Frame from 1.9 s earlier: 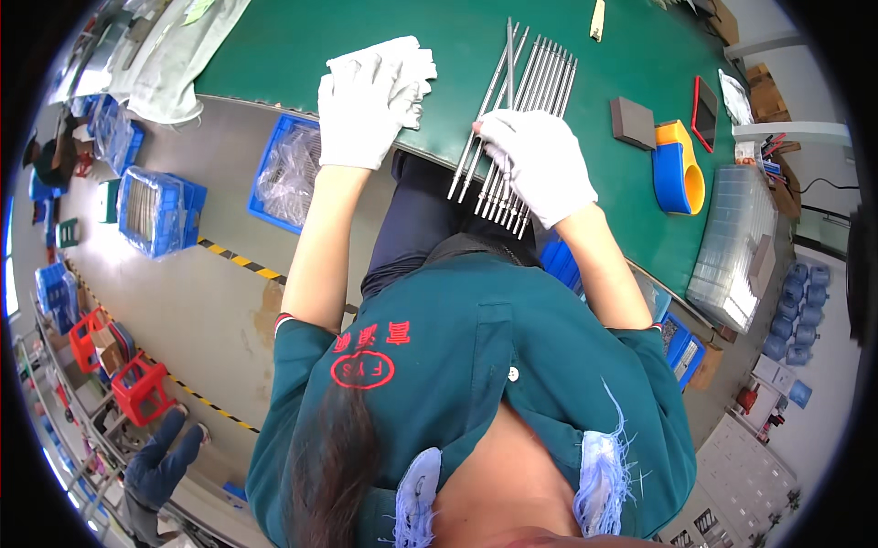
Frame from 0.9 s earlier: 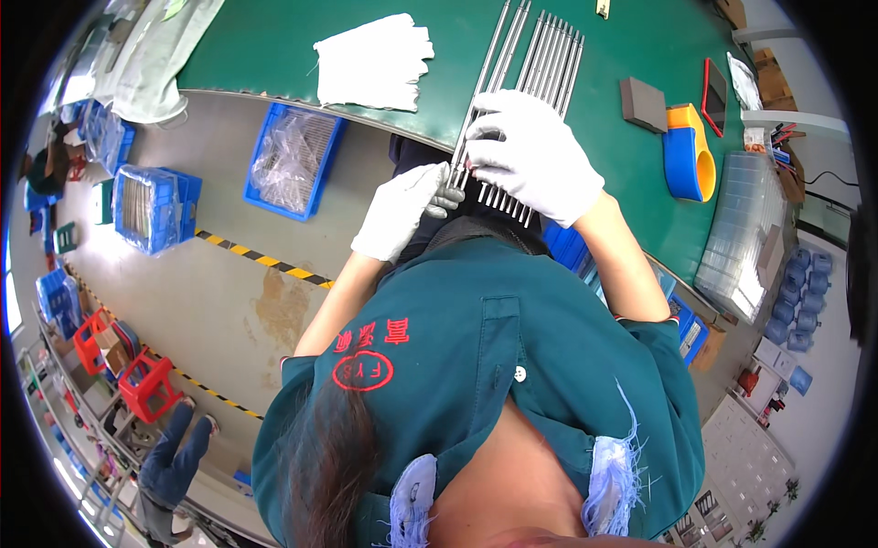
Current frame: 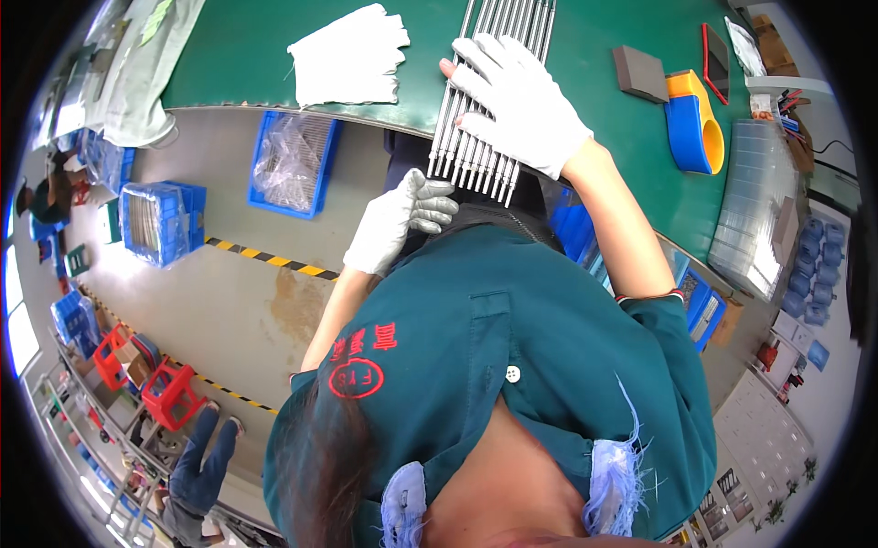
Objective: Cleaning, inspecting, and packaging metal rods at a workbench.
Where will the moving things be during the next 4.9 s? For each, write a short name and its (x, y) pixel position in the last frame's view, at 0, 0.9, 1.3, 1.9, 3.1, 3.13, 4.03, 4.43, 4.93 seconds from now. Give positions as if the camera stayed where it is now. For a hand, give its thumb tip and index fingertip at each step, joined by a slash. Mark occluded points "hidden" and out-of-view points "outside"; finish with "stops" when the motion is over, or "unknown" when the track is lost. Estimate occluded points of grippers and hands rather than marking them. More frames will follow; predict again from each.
stack of white gloves: (347, 60) (347, 60) (347, 60) (347, 83) (368, 90) stops
gray sanding sponge: (641, 73) (641, 73) (641, 73) (641, 73) (534, 40) (492, 40) (367, 58) (457, 49) (370, 57)
steel rod: hidden (480, 84) (535, 99) (372, 160) (374, 150) (373, 151) (378, 150) (383, 146) (379, 154)
bunch of steel rods: (491, 93) (510, 77) (444, 111) stops
left hand: (414, 165)/(443, 188) (465, 215)/(454, 217) (476, 157)/(439, 96) (367, 126)/(391, 153) (383, 131)/(401, 138) (384, 131)/(401, 138) (393, 133)/(409, 138) (389, 132)/(409, 141) (387, 131)/(403, 149)
right hand: (463, 115)/(449, 64) (489, 173)/(450, 154) (543, 74)/(527, 28) (419, 124)/(405, 98) (555, 71)/(577, 20) (523, 70)/(534, 14) (429, 66)/(392, 33) (499, 73)/(482, 24) (432, 69)/(395, 34)

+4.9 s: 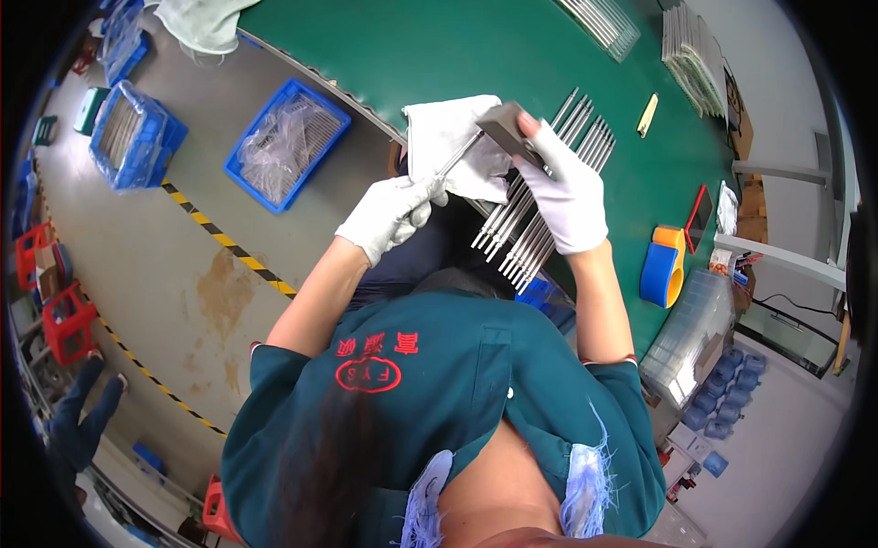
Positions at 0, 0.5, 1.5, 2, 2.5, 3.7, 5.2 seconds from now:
gray sanding sponge: (509, 133) (540, 148) (528, 144) (485, 111) (500, 127) (503, 132) (639, 198)
steel rod: (418, 197) (422, 194) (417, 198) (415, 203) (414, 201) (415, 198) (384, 169)
left hand: (437, 181)/(440, 203) (433, 176)/(444, 198) (436, 177)/(443, 202) (438, 175)/(445, 205) (431, 174)/(434, 198) (432, 173)/(434, 201) (402, 130)/(411, 169)
right hand: (515, 155)/(513, 114) (541, 174)/(548, 134) (534, 166)/(541, 125) (501, 136)/(492, 96) (515, 155)/(513, 112) (510, 157)/(508, 116) (621, 190)/(657, 169)

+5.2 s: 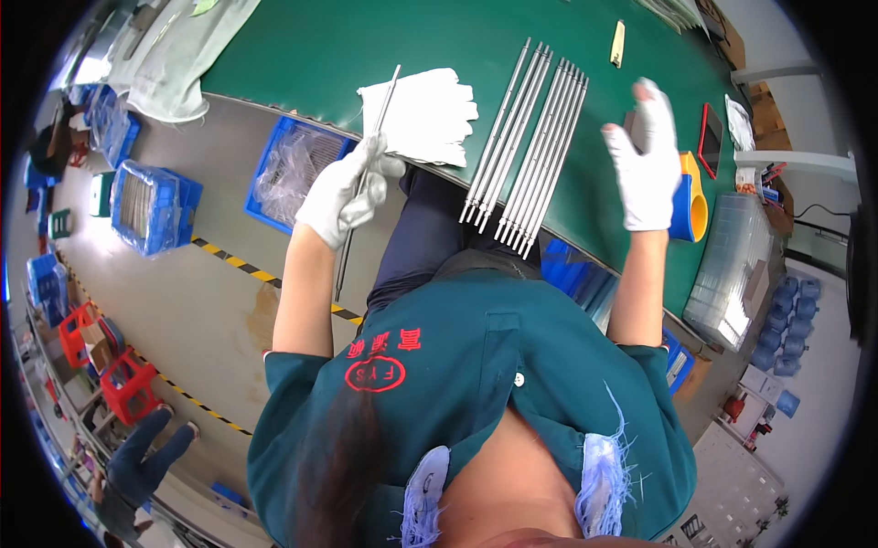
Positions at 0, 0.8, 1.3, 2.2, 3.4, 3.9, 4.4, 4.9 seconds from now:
stack of white gloves: (420, 116) (420, 116) (420, 116) (420, 116) (420, 116) (394, 126) (425, 134) (425, 134)
steel rod: (364, 175) (598, 181) (556, 171) hidden hidden hidden hidden hidden
steel rod: hidden hidden hidden hidden (437, 174) (406, 184) (405, 192) (398, 186)
left hand: (369, 135)/(390, 168) (420, 175)/(418, 158) (421, 220)/(431, 210) (502, 258)/(491, 252) (436, 193)/(437, 178) (412, 161)/(419, 188) (412, 162)/(426, 176) (412, 157)/(427, 177)
right hand: (604, 126)/(635, 93) (577, 217)/(571, 204) (550, 218)/(541, 200) (523, 188)/(541, 137) (486, 117)/(456, 81) (427, 166)/(422, 114) (633, 154)/(648, 104) (614, 150)/(652, 114)

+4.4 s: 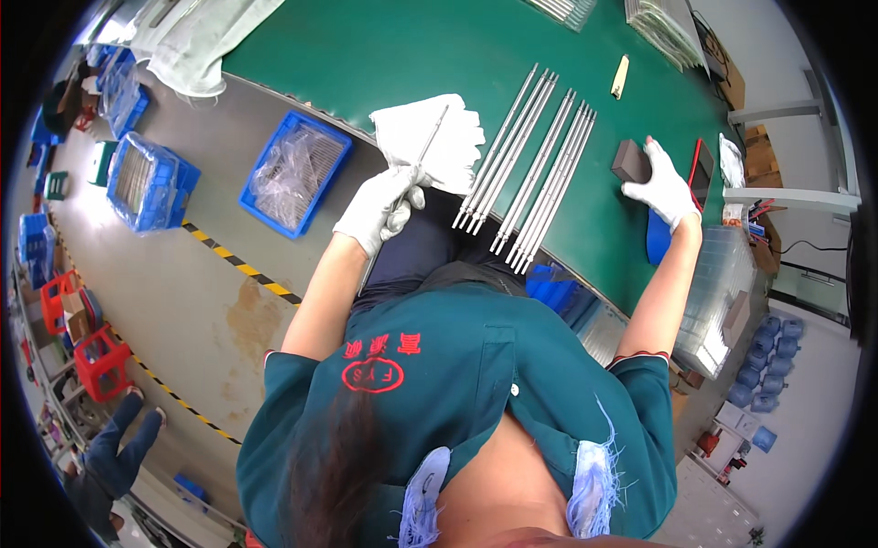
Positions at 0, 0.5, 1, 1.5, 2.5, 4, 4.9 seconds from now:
gray sanding sponge: (631, 162) (615, 162) (604, 180) (450, 116) (611, 145) (437, 102) (435, 106)
right hand: (623, 181)/(642, 135) (605, 176)/(645, 144) (606, 206)/(621, 161) (479, 143)/(463, 99) (635, 169)/(651, 128) (472, 126)/(453, 86) (469, 129)/(451, 88)

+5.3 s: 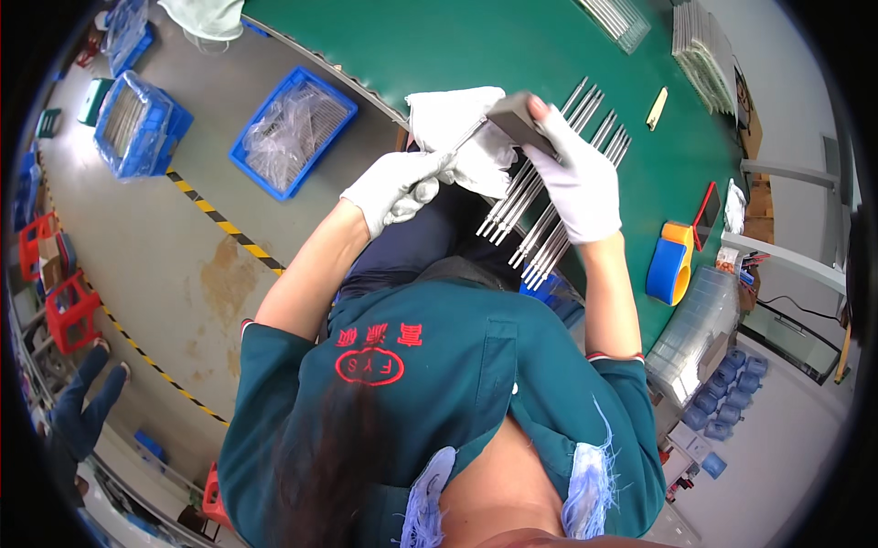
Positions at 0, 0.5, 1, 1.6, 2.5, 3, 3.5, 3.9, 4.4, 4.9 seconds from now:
gray sanding sponge: (519, 122) (513, 119) (554, 136) (499, 99) (503, 108) (558, 142) (496, 96) (487, 90) (485, 92) (537, 136)
right hand: (534, 145)/(531, 100) (526, 138)/(520, 96) (561, 158)/(563, 113) (519, 128)/(509, 79) (521, 136)/(510, 87) (564, 168)/(578, 120) (511, 132)/(511, 77) (511, 130)/(505, 77) (507, 129)/(502, 77) (547, 162)/(555, 115)

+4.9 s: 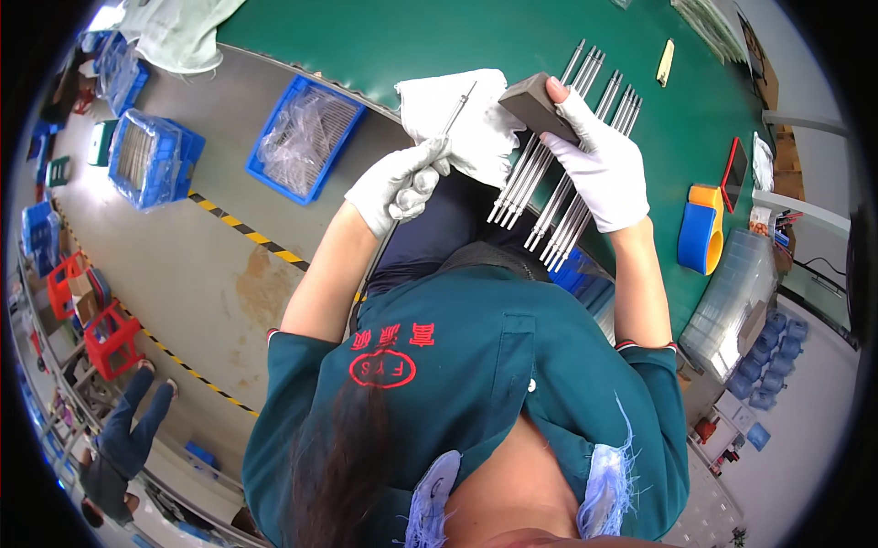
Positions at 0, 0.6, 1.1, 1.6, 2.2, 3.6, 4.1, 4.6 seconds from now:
stack of white gloves: (460, 121) (460, 121) (460, 121) (460, 121) (450, 54) (440, 41) stops
gray sanding sponge: (535, 108) (503, 98) (666, 136) (677, 170) stops
steel rod: (418, 171) (417, 173) (415, 168) (568, 207) (630, 200) hidden hidden hidden
bunch of steel rods: (557, 175) (557, 175) (557, 175) (557, 175) (557, 175) (597, 186) stops
left hand: (435, 138)/(444, 166) (434, 140)/(441, 172) (431, 136)/(443, 169) (531, 227)/(532, 209) (459, 73)/(446, 33) (515, 278)/(523, 276) (520, 277)/(522, 275) (550, 272)/(526, 271)
right hand: (549, 134)/(547, 84) (514, 116)/(495, 71) (653, 156)/(690, 122) (596, 245)/(594, 162) (599, 232)/(603, 216) (570, 195)/(597, 152) unknown

